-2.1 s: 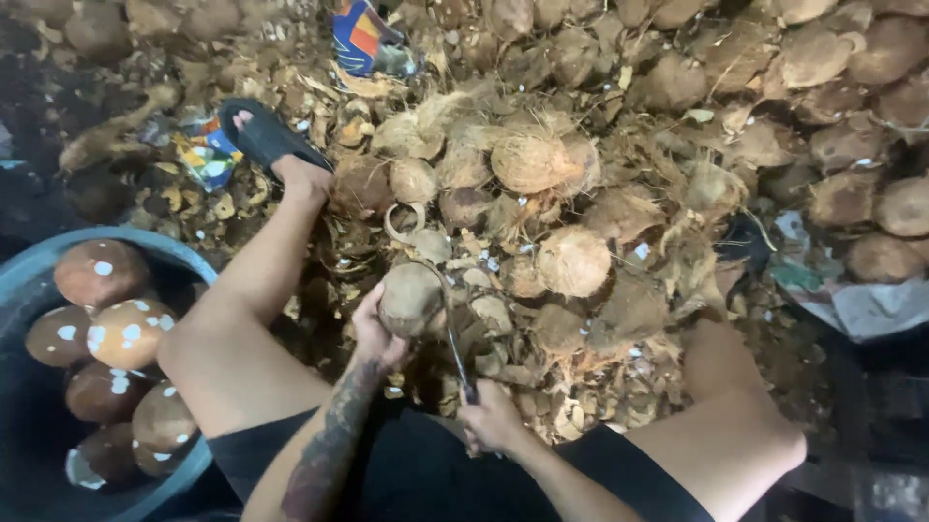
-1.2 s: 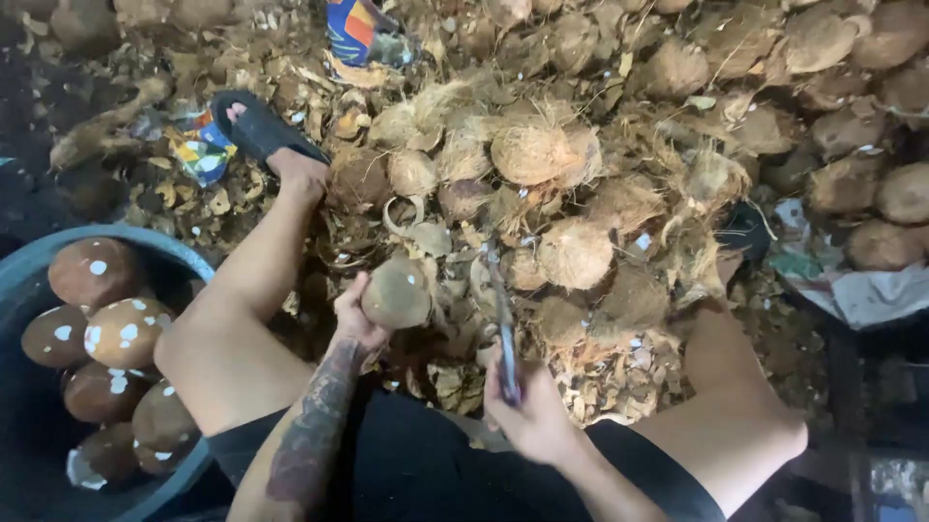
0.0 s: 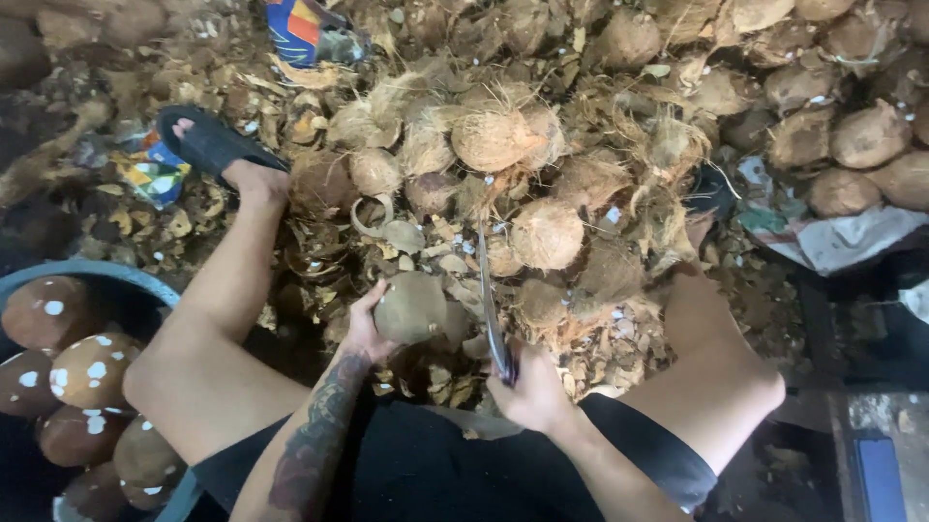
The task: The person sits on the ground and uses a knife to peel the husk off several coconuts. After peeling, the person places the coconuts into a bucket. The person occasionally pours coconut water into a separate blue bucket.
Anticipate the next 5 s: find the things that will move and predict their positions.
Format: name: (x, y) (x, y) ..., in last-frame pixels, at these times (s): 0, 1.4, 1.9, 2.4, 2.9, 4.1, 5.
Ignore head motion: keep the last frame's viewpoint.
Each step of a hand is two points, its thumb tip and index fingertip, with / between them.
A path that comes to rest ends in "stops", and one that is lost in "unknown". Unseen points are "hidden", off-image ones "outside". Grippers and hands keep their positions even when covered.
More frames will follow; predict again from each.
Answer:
smooth grey-brown coconut: (411, 307) (404, 318) (401, 313) (422, 314) (158, 251) (128, 322) (128, 322)
curved machete knife: (491, 312) (471, 331) (487, 311) (467, 299) (467, 290) stops
left hand: (382, 280)/(413, 281) (383, 274)/(408, 272) (356, 285)/(406, 265) (407, 280)/(418, 286) (39, 245)/(112, 230) (164, 227)/(201, 218) (407, 318)/(412, 310)
right hand: (492, 375)/(483, 365) (488, 384)/(494, 383) (485, 365)/(494, 362) (472, 338)/(483, 327) (172, 276)/(183, 203) (336, 216)/(325, 199) (525, 267)/(557, 204)

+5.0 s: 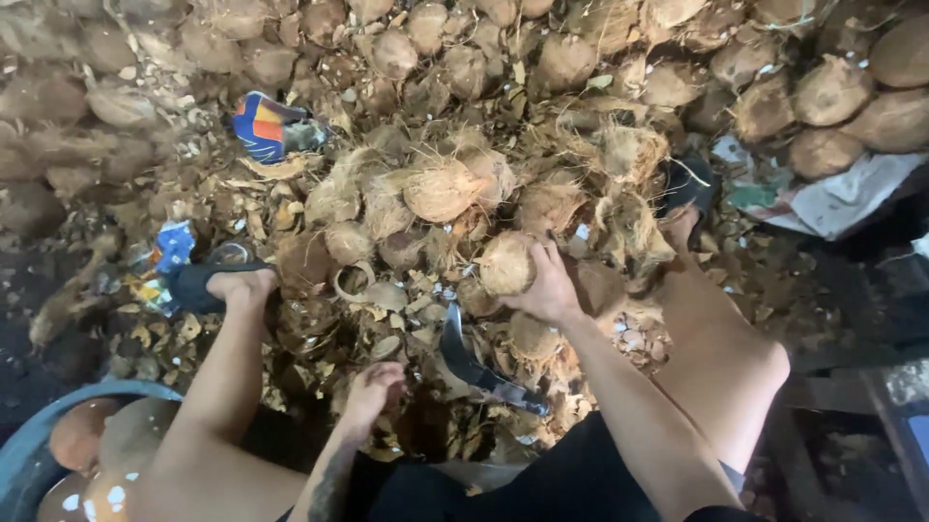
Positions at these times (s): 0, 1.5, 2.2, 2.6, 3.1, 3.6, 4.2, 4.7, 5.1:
fibrous golden-brown coconut: (509, 264) (428, 419) (429, 415) (438, 391) (427, 400) (441, 409) (435, 421) (422, 371) (340, 391)
left hand: (400, 375)/(405, 366) (403, 364)/(438, 370) (424, 407)/(429, 376) (455, 420)/(435, 357) (421, 414)/(417, 357) (457, 440)/(444, 369) (463, 447)/(447, 375) (395, 403)/(402, 358) (227, 263)/(230, 247)
right hand: (496, 303)/(513, 235) (432, 377)/(431, 366) (437, 390)/(435, 365) (457, 336)/(466, 326) (443, 373)/(438, 357) (461, 314)/(474, 356) (453, 329)/(448, 393) (616, 239)/(599, 280) (747, 103)/(820, 74)

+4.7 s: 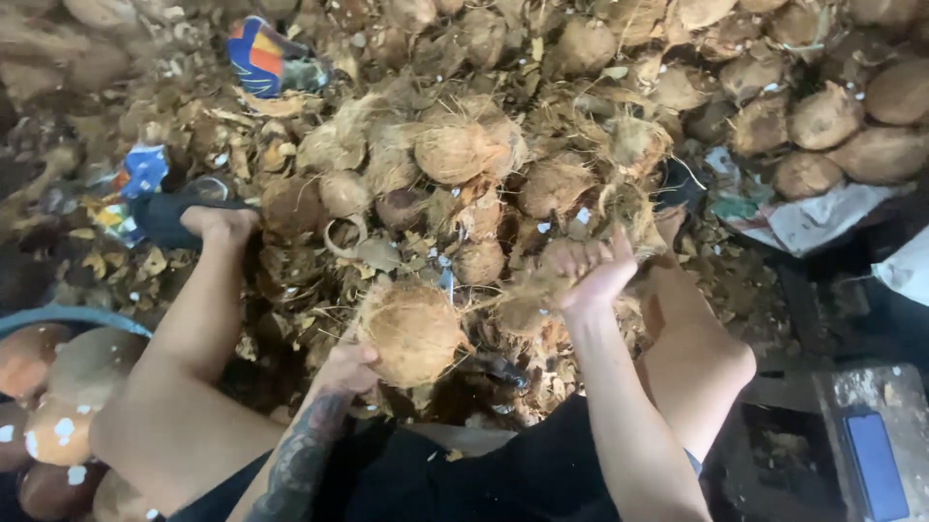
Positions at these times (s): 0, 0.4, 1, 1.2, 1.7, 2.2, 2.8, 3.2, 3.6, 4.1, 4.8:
curved machete knife: (479, 355) (479, 355) (479, 355) (458, 318) (451, 310) (688, 444) (426, 383) (518, 337) (431, 364) (412, 366) (414, 357)
fibrous golden-brown coconut: (412, 334) (313, 348) (345, 335) (350, 325) (362, 324) (357, 331) (363, 329) (357, 325) (371, 326) (369, 340) (361, 329)
left hand: (382, 361)/(392, 318) (209, 197)/(213, 181) (201, 209)/(215, 212) (215, 184)/(223, 184) (308, 300)/(346, 289) (322, 304)/(357, 300) (327, 304)/(354, 297) (329, 306)/(353, 292) (341, 310)/(358, 296) (336, 310)/(370, 304) (318, 308)/(358, 298)
right hand: (632, 225)/(612, 262) (767, 116)/(837, 100) (600, 179)/(599, 179) (492, 366)/(490, 343) (466, 364)/(468, 345) (441, 425)/(449, 427) (418, 412)/(417, 391) (432, 440)/(446, 444) (433, 446)/(433, 436) (436, 444)/(435, 441) (431, 436)/(430, 438)

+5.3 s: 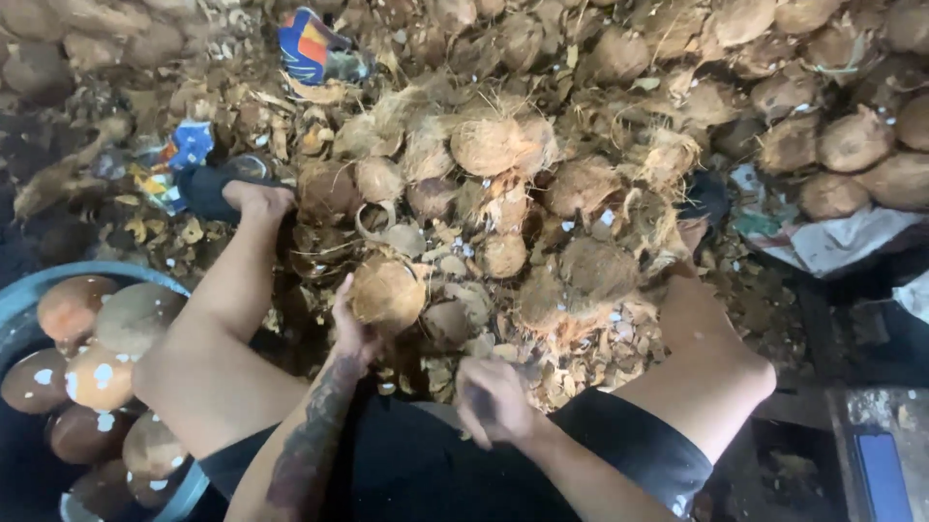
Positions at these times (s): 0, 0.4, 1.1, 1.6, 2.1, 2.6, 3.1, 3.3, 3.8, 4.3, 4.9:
curved machete knife: (486, 399) (625, 422) (756, 478) (572, 307) (495, 327) (478, 331) (478, 361) (514, 339) (465, 308) (474, 345) (448, 315)
fibrous golden-brown coconut: (388, 293) (395, 304) (385, 307) (379, 309) (382, 303) (378, 302) (381, 296) (384, 305) (379, 300) (375, 319) (382, 298)
left hand: (350, 275)/(386, 264) (362, 285)/(397, 275) (351, 280)/(380, 272) (343, 281)/(380, 277) (339, 289)/(380, 279) (335, 291)/(368, 279) (342, 287)/(375, 276) (358, 289)/(379, 282) (351, 277)/(389, 270) (332, 273)/(390, 276) (343, 278)/(385, 277)
right hand: (464, 365)/(463, 410) (474, 414)/(479, 429) (470, 395)/(473, 400) (489, 403)/(496, 408) (485, 397)/(489, 404) (484, 398)/(486, 407) (476, 407)/(477, 413) (492, 399)/(494, 403) (484, 390)/(487, 398) (489, 401)/(494, 411) (480, 399)/(490, 407)

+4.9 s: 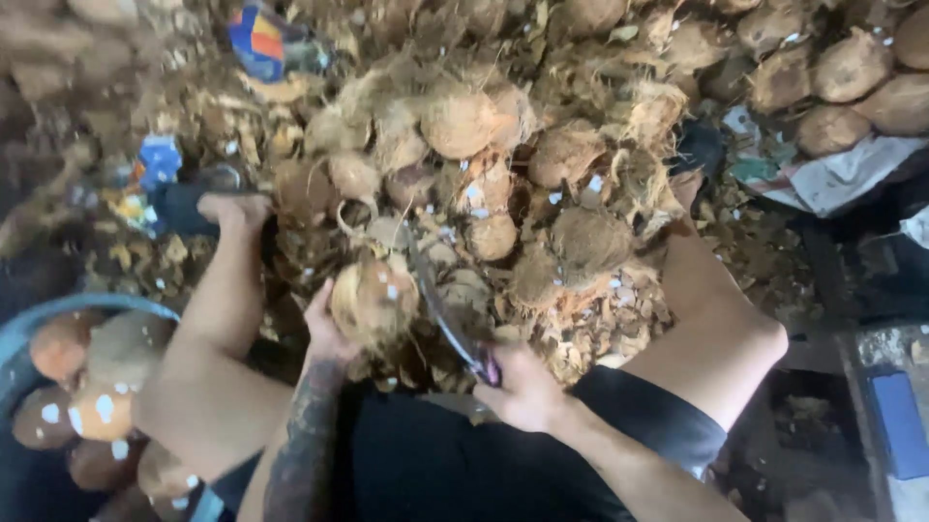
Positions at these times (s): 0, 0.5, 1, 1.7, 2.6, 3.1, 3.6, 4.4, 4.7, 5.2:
curved machete knife: (440, 312) (459, 332) (469, 339) (465, 322) outside outside outside outside stops
fibrous golden-brown coconut: (374, 300) (372, 319) (374, 325) (379, 308) outside outside outside outside outside outside
left hand: (332, 285)/(375, 279) (330, 278)/(383, 273) (333, 282)/(373, 281) (329, 281)/(374, 272) outside outside outside outside outside outside
right hand: (480, 393)/(491, 401) (479, 402)/(486, 405) (487, 395)/(492, 401) (482, 391)/(490, 394) outside outside outside outside outside outside

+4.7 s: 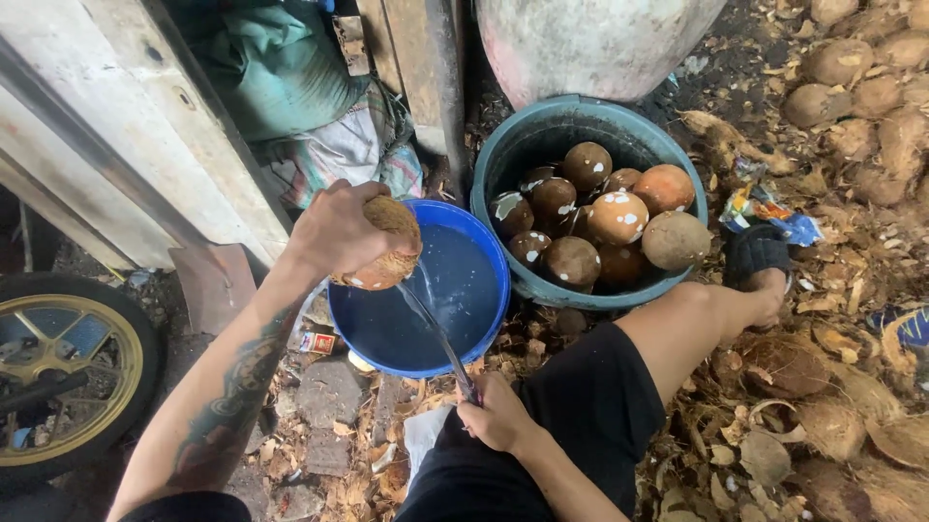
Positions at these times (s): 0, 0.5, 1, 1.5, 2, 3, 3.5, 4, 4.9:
curved machete knife: (437, 334) (440, 335) (441, 340) (443, 344) (491, 326) outside outside outside outside
fibrous golden-brown coconut: (380, 244) (388, 242) (388, 246) (391, 245) (401, 218) (716, 458) (717, 453) (713, 435) (707, 443)
left hand: (415, 247)/(384, 190) (425, 257)/(391, 184) (429, 263)/(394, 183) (430, 266)/(400, 187) (406, 195)/(414, 168) (747, 435)/(740, 453) (728, 415)/(733, 441) (745, 402)/(739, 440) (743, 412)/(727, 446)
right hand: (463, 408)/(477, 418) (462, 410)/(476, 423) (461, 411)/(473, 423) (462, 411)/(473, 423) (484, 414)/(493, 429) outside outside outside outside

